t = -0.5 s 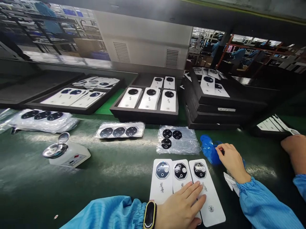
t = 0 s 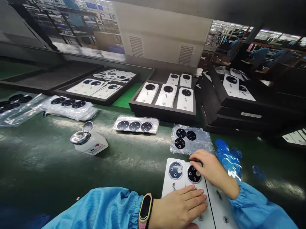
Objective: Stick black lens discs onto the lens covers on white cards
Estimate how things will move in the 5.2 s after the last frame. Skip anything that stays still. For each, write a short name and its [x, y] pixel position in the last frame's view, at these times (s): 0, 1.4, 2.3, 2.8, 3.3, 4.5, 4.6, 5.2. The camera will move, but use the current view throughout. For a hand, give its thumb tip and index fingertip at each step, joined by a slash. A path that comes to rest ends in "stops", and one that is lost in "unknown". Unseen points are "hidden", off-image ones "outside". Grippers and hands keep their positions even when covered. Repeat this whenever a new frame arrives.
left hand: [202, 228]/[207, 206] [198, 228]/[205, 207] [197, 228]/[200, 210] [200, 225]/[204, 206] [201, 225]/[204, 205] [201, 220]/[203, 205] stops
right hand: [193, 158]/[191, 160] [178, 159]/[176, 163] [180, 165]/[176, 174] [177, 158]/[176, 166] [178, 158]/[176, 164] [176, 161]/[175, 168] [176, 161]/[175, 167] [178, 160]/[176, 169]

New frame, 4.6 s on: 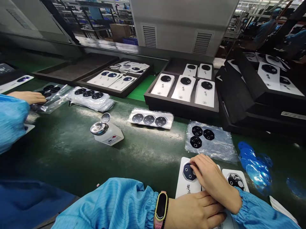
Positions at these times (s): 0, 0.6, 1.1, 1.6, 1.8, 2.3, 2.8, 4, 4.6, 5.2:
left hand: outside/[223, 215] outside/[223, 214] [221, 225]/[223, 214] outside/[223, 212] outside/[223, 212] outside/[222, 213] outside/[223, 213] outside/[222, 213] [221, 228]/[222, 211] outside/[223, 214]
right hand: [193, 161]/[191, 167] [196, 161]/[192, 170] [195, 160]/[192, 167] [194, 160]/[191, 159] [196, 156]/[193, 158] [193, 159]/[190, 166] [194, 158]/[192, 166] [195, 159]/[193, 165] [200, 162]/[193, 168] [202, 167]/[195, 176]

